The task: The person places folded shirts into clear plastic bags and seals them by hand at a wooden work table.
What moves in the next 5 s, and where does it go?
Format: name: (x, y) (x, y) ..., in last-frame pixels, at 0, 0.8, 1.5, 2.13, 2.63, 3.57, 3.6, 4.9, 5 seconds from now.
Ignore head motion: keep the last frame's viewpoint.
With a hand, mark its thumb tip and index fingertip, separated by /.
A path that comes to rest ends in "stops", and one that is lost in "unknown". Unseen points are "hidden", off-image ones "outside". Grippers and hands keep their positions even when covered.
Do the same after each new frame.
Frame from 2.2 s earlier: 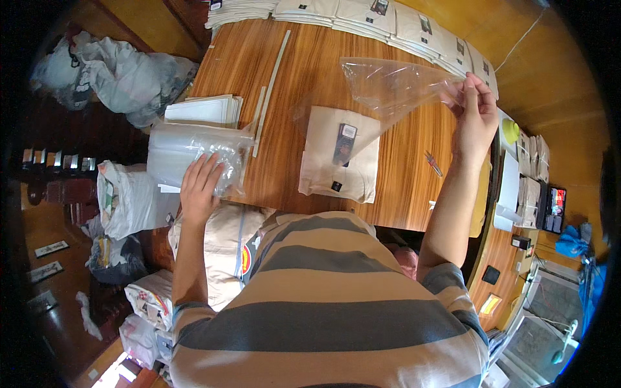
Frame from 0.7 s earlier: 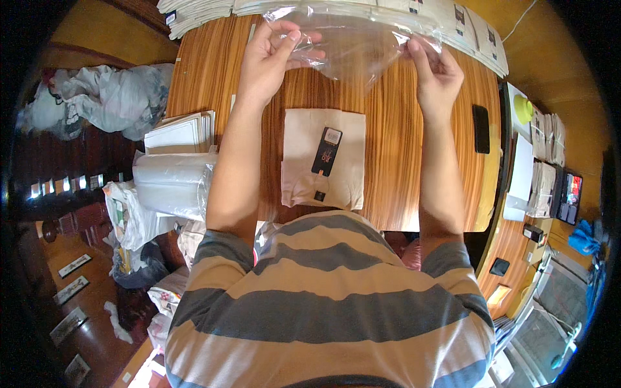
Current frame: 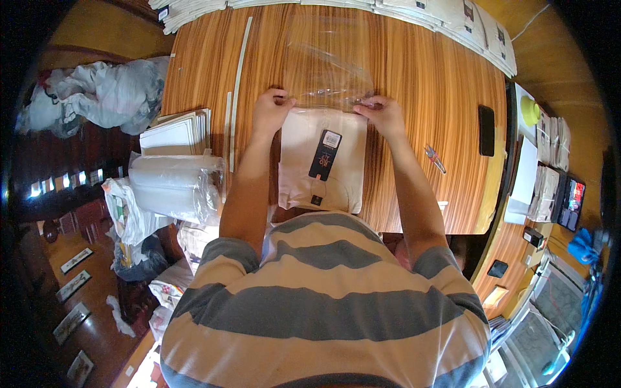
clear plastic bag: (328, 63) (329, 67) (329, 69) (321, 76) (316, 78) (314, 105) (313, 107) (311, 128) (307, 125)
folded cream shirt with tag: (323, 159) (321, 163) (322, 163) (320, 166) (316, 164) (317, 165) (316, 166) (313, 142) (311, 136)
left hand: (294, 98)/(286, 96) (285, 105)/(282, 101) (289, 106)/(283, 100) (282, 116)/(284, 119) (272, 119)/(274, 120) (281, 172)/(277, 163) (280, 178)/(277, 170) (328, 192)/(327, 178) (330, 186)/(330, 174)
right hand: (357, 108)/(361, 107) (359, 120)/(360, 125) (356, 125)/(360, 123) (355, 129)/(358, 130) (354, 138)/(355, 132) (360, 160)/(362, 154) (360, 166)/(362, 160) (373, 178)/(376, 170) (364, 176)/(362, 173)

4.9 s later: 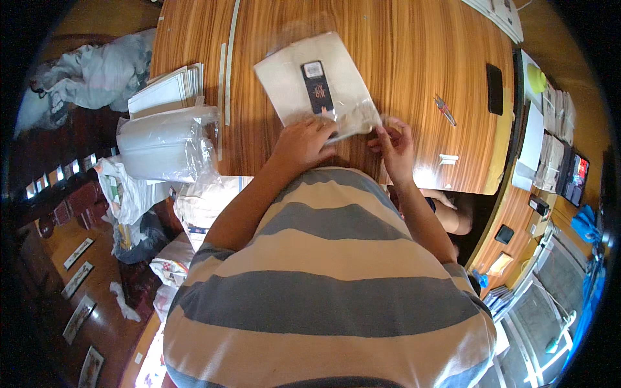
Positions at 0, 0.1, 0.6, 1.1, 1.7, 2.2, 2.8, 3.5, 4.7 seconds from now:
clear plastic bag: (312, 76) (308, 72) (317, 96) (336, 132) (327, 101) (330, 94) (329, 93) (334, 89) (336, 91)
folded cream shirt with tag: (316, 87) (314, 80) (311, 87) (335, 124) (321, 100) (327, 79) (323, 78) (327, 76) (330, 76)
left hand: (333, 142)/(332, 128) (335, 135)/(335, 123) (340, 182)/(350, 145) (328, 180)/(337, 174) (342, 100)/(328, 72) (354, 112)/(369, 92) (375, 130)/(393, 118) (374, 133)/(393, 123) (377, 135)/(400, 124)
right hand: (382, 127)/(384, 120) (371, 126)/(369, 124) (349, 105)/(341, 124) (382, 198)/(379, 192) (372, 127)/(367, 126) (388, 135)/(388, 123) (401, 137)/(397, 127) (402, 153)/(400, 146) (391, 163)/(385, 150)

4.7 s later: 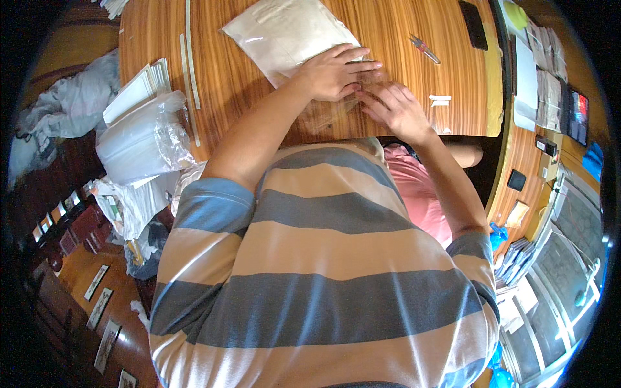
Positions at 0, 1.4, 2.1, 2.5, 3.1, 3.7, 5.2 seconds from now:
clear plastic bag: (303, 50) (300, 50) (297, 50) (306, 51) (319, 67) (320, 60) (311, 47)
folded cream shirt with tag: (293, 37) (293, 37) (290, 37) (299, 40) (313, 51) (320, 57) (311, 47)
left hand: (357, 88)/(379, 72) (358, 85)/(380, 72) (357, 85)/(379, 72) (356, 102)/(379, 81) (290, 144)/(310, 123) (278, 114)/(279, 111) (311, 64)/(301, 38)
right hand: (377, 111)/(368, 99) (348, 137)/(344, 126) (332, 149)/(326, 136) (349, 148)/(340, 132) (378, 140)/(365, 110) (379, 107)/(381, 99) (354, 43)/(361, 55)

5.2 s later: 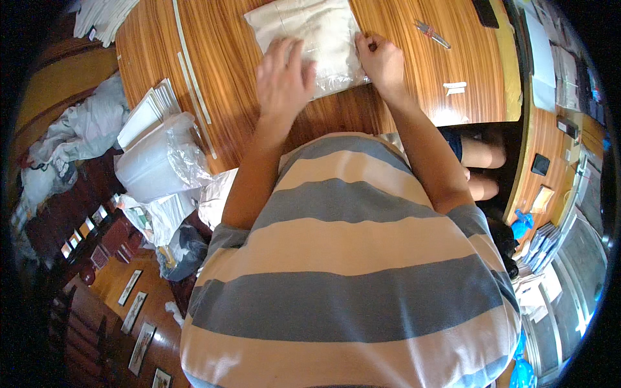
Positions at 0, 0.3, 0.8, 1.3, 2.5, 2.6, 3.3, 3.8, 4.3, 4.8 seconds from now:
clear plastic bag: (312, 47) (311, 34) (332, 46) (328, 52) (333, 56) (331, 56) (376, 21) outside hidden hidden
folded cream shirt with tag: (312, 47) (311, 34) (332, 46) (328, 52) (333, 56) (331, 56) (376, 21) outside hidden hidden
left hand: (314, 65)/(299, 39) (322, 70)/(305, 39) (304, 51)/(302, 19) (346, 78)/(316, 41) (335, 49)/(328, 25) (335, 50)/(327, 26) (332, 49)/(336, 19) (321, 68)/(302, 37) (320, 84)/(296, 51) (324, 84)/(299, 56)
right hand: (356, 36)/(367, 46) (304, 71)/(293, 52) (333, 65)/(332, 35) (319, 44)/(312, 24) (335, 44)/(338, 20) (335, 44)/(337, 21) (414, 36)/(393, 31) (423, 9)/(423, 2) unknown

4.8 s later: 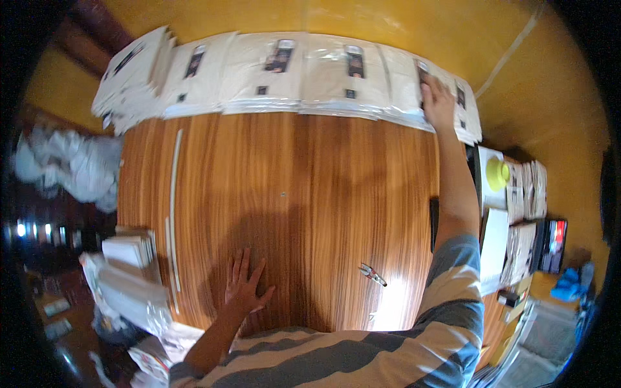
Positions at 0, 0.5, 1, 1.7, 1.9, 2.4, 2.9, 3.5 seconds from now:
folded cream shirt with tag: (128, 66) (128, 66) (137, 63) (158, 102) (204, 184) (257, 294) (259, 292) (254, 292)
left hand: (274, 290)/(261, 259) (169, 202)/(165, 164) (167, 103)/(184, 104) (158, 110)/(169, 82) (187, 178)/(200, 153) (238, 291)/(234, 278) (233, 282)/(231, 271) (243, 298)/(243, 289)
right hand: (423, 87)/(427, 78) (233, 82)/(232, 78) (178, 43)/(184, 48) (205, 94)/(221, 87) (266, 180)/(277, 170) (310, 282)/(318, 267) (285, 282)/(266, 276) (291, 243)/(297, 225)

